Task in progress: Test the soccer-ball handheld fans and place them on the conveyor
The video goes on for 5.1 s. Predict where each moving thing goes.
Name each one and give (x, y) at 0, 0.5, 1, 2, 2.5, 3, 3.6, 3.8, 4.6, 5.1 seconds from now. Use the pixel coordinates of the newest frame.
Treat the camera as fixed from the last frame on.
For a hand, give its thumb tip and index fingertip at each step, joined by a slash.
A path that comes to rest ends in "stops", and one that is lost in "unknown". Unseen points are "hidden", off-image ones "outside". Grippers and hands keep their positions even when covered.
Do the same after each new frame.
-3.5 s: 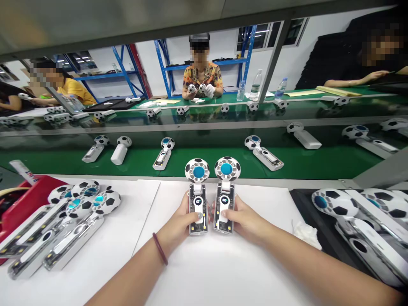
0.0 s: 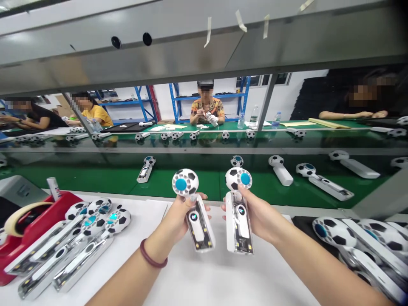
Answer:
soccer-ball handheld fan: (194, 210) (203, 219) stops
soccer-ball handheld fan: (238, 211) (240, 223) (222, 212) stops
left hand: (198, 196)/(199, 194) (207, 218)/(200, 205) (208, 231)/(206, 221) (208, 231)/(207, 218) (206, 233)/(207, 219) (205, 233)/(207, 221) (205, 232)/(205, 221) (206, 235)/(205, 221) (207, 236)/(205, 219) (208, 235)/(205, 218)
right hand: (237, 182)/(229, 194) (234, 218)/(236, 207) (223, 230)/(226, 210) (223, 233)/(223, 211) (223, 232)/(224, 211) (223, 234)/(224, 212) (224, 232)/(224, 211) (224, 233)/(224, 211) (223, 235)/(225, 206) (221, 237)/(225, 205)

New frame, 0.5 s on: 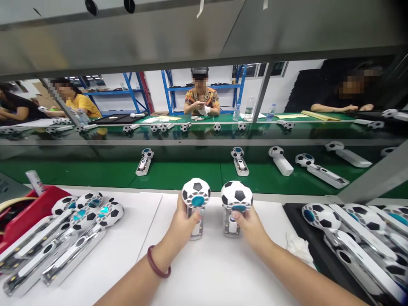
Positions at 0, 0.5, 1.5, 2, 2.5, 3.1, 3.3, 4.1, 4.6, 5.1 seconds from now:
soccer-ball handheld fan: (234, 209) (216, 201) (218, 202) stops
left hand: (201, 208)/(194, 196) (202, 220)/(200, 210) (202, 220)/(201, 208) (200, 222)/(201, 209) (199, 222)/(201, 211) (199, 222)/(199, 211) (200, 224)/(200, 211) (201, 225)/(199, 209) stops
right hand: (228, 207)/(230, 196) (217, 218)/(220, 199) (217, 222)/(217, 201) (217, 220)/(218, 201) (217, 222)/(218, 202) (218, 220)/(218, 200) (218, 221)/(218, 200) (217, 223)/(219, 195) stops

